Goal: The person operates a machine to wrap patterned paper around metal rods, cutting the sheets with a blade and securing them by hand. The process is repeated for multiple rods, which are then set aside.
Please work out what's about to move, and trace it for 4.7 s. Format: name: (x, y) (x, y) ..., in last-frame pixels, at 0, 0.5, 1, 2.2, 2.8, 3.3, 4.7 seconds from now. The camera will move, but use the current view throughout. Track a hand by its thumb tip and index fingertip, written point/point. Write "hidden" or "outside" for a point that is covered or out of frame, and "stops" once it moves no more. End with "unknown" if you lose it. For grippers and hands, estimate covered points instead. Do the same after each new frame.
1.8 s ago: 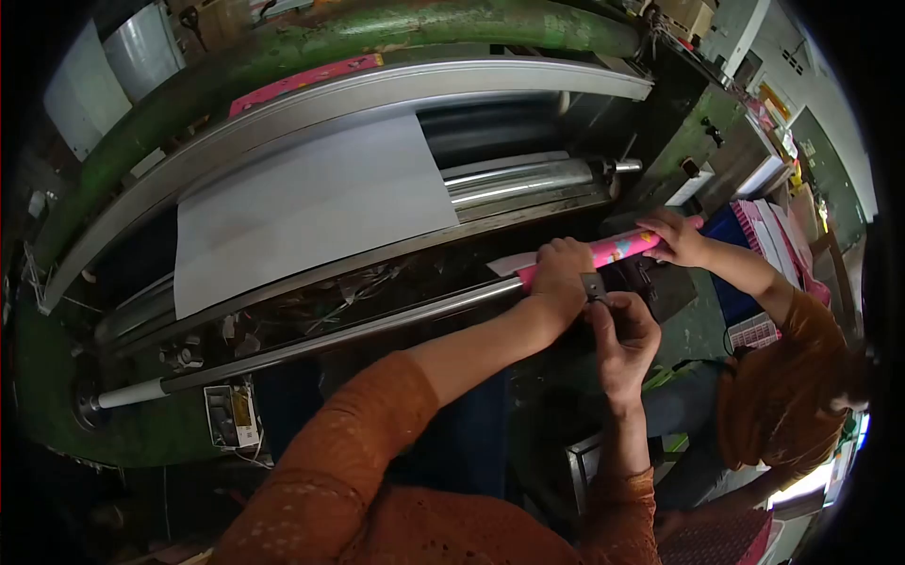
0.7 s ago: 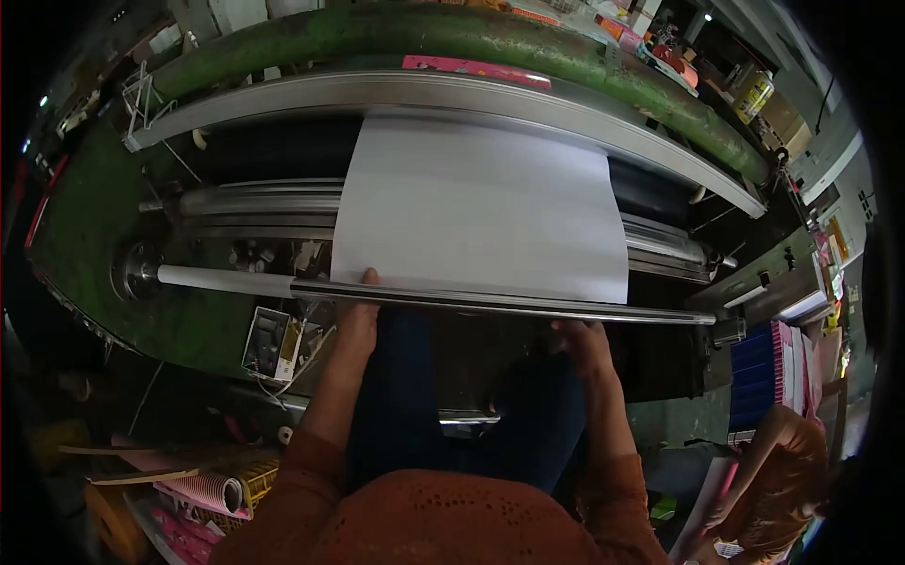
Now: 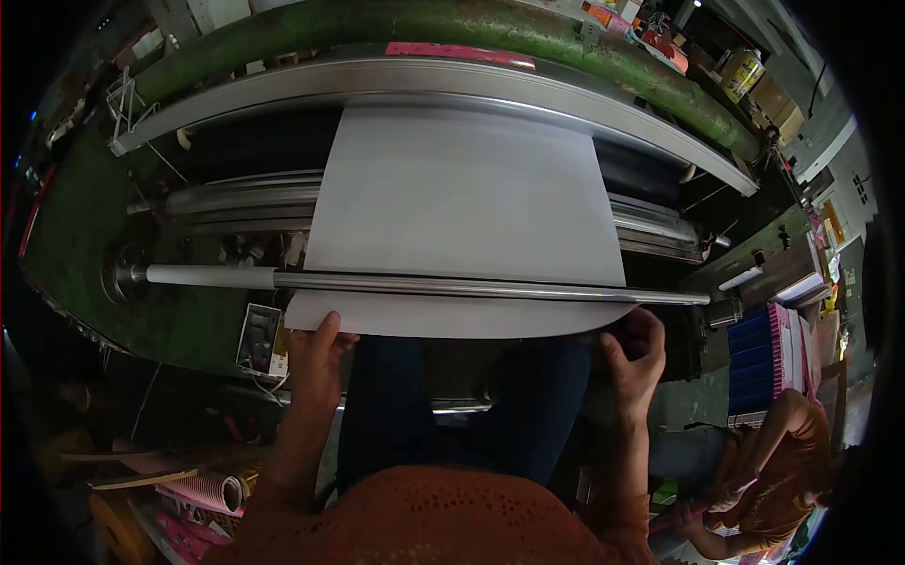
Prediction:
small metal blade: (584, 30) (584, 30) (584, 30) (584, 30) (584, 30) (589, 35) (515, 359)
pink patterned paper roll: (467, 247) (456, 270) (464, 285) (471, 299) (472, 299) (466, 294) (466, 294)
long metal winding rod: (450, 287) (450, 287) (440, 304) (451, 309) (453, 306) stops
left hand: (329, 310)/(334, 303) (452, 305)/(453, 280) (475, 298)/(456, 268) (476, 251)/(469, 207) (481, 326)/(482, 290) (422, 340)/(413, 312) (439, 348)/(431, 340)
right hand: (613, 330)/(619, 327) (592, 252)/(593, 245) (493, 287)/(510, 271) (516, 180)/(529, 143) (523, 283)/(539, 246) (593, 37)/(582, 56) (524, 373)/(527, 367)

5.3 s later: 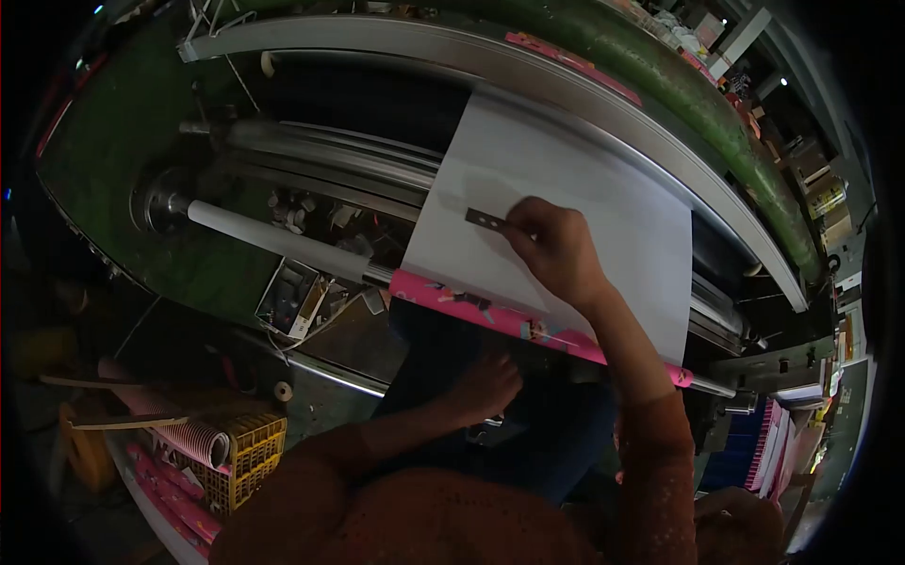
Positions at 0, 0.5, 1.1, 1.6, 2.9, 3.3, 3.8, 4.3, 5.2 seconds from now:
small metal blade: (485, 220) (430, 207) (670, 308) (728, 388) hidden hidden hidden hidden hidden
pink patterned paper roll: (530, 331) (523, 326) (577, 347) (720, 386) (700, 557) (700, 557) hidden hidden hidden
pink patterned paper roll: hidden hidden (558, 201) (558, 201) (557, 234) (557, 260) (550, 327) (545, 313) (543, 340)
long metal winding rod: (488, 315) (488, 315) (488, 315) (488, 315) (488, 315) (488, 315) (488, 315) (488, 315) (504, 342)
left hand: (507, 386)/(504, 379) (491, 337)/(484, 304) (466, 325)/(477, 298) (682, 384)/(683, 377) (457, 271)/(453, 262) (444, 319)/(446, 316) (452, 335)/(453, 332) (566, 350)/(565, 317) (580, 317)/(565, 311)
right hand: (512, 231)/(516, 226) (451, 212)/(450, 209) (677, 314)/(680, 318) (728, 400)/(730, 399) (655, 341)/(650, 333) (658, 378)/(655, 386) (682, 365)/(691, 361) (640, 343)/(651, 333) (602, 322)/(616, 318)

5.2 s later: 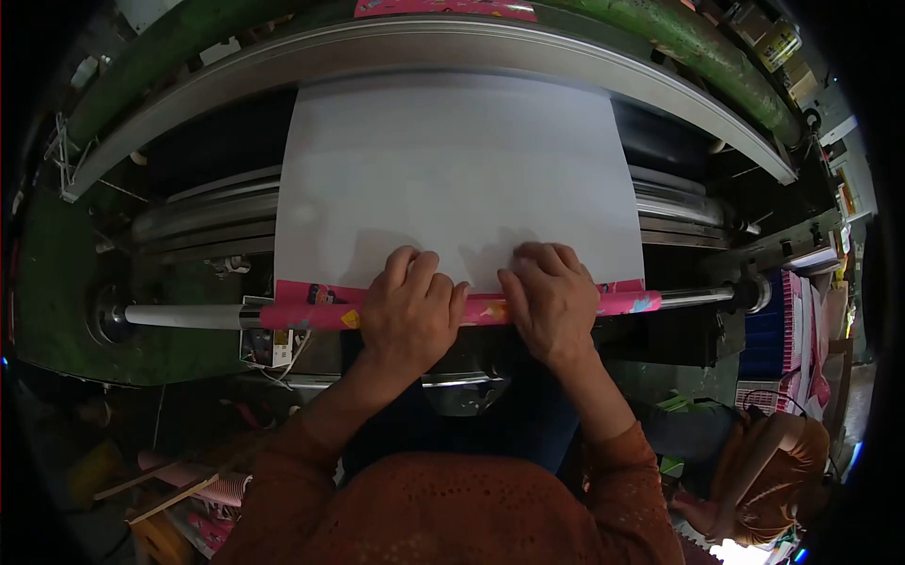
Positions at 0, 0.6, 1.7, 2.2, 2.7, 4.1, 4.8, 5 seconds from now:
small metal blade: hidden hidden outside (486, 389) hidden (273, 233) (674, 229) (732, 265)
pink patterned paper roll: (467, 307) (480, 310) (469, 287) (469, 287) (469, 287) (348, 330) (510, 314) (627, 316)
long metal winding rod: (450, 311) (451, 295) (444, 279) stops
left hand: (462, 287)/(442, 286) (471, 275)/(446, 218) (432, 357)/(422, 342) (478, 373)/(479, 367) (430, 354)/(422, 342) (356, 330)/(339, 303) (338, 323)/(335, 298) (467, 322)/(468, 304)
right hand: (501, 281)/(520, 268) (518, 315)/(543, 270) outside (486, 398)/(487, 390) (544, 375)/(546, 369) (297, 226)/(299, 220) (689, 231)/(688, 229) (730, 277)/(736, 274)

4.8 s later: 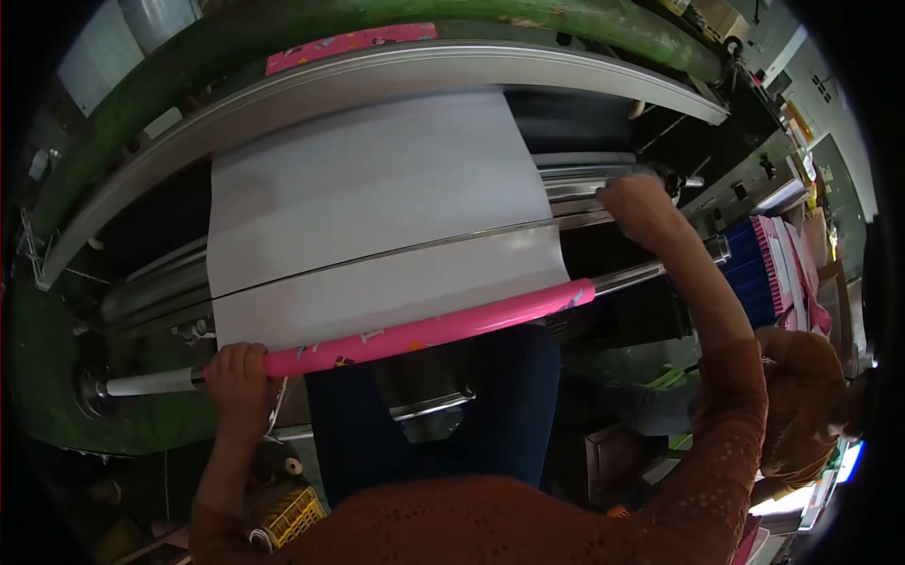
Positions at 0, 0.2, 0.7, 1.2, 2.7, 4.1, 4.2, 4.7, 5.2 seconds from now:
small metal blade: (595, 206) (647, 224) (687, 242) outside stops
pink patterned paper roll: (410, 336) (524, 314) (727, 257) (735, 461) hidden hidden hidden hidden hidden
pink patterned paper roll: (375, 177) (375, 177) (375, 177) (375, 177) (367, 316) (385, 341) (390, 340) (401, 336) (387, 335)
long metal winding rod: (399, 339) (399, 339) (399, 339) (399, 339) (399, 339) (368, 345) (376, 344) (391, 337) (376, 337)
left hand: (275, 371)/(261, 348) (386, 351)/(376, 334) (659, 285)/(662, 276) (377, 358)/(372, 344) (252, 411)/(249, 395) (308, 315)/(298, 290) (358, 359)/(326, 317) (396, 350)/(377, 308) (409, 411)/(405, 390)
right hand: (614, 204)/(614, 202) (657, 240)/(663, 233) (686, 265)/(684, 260) outside/(403, 2) (530, 285)/(533, 278) (400, 274)/(402, 225) (397, 231)/(402, 181) (422, 286)/(438, 228) (420, 210)/(429, 174)

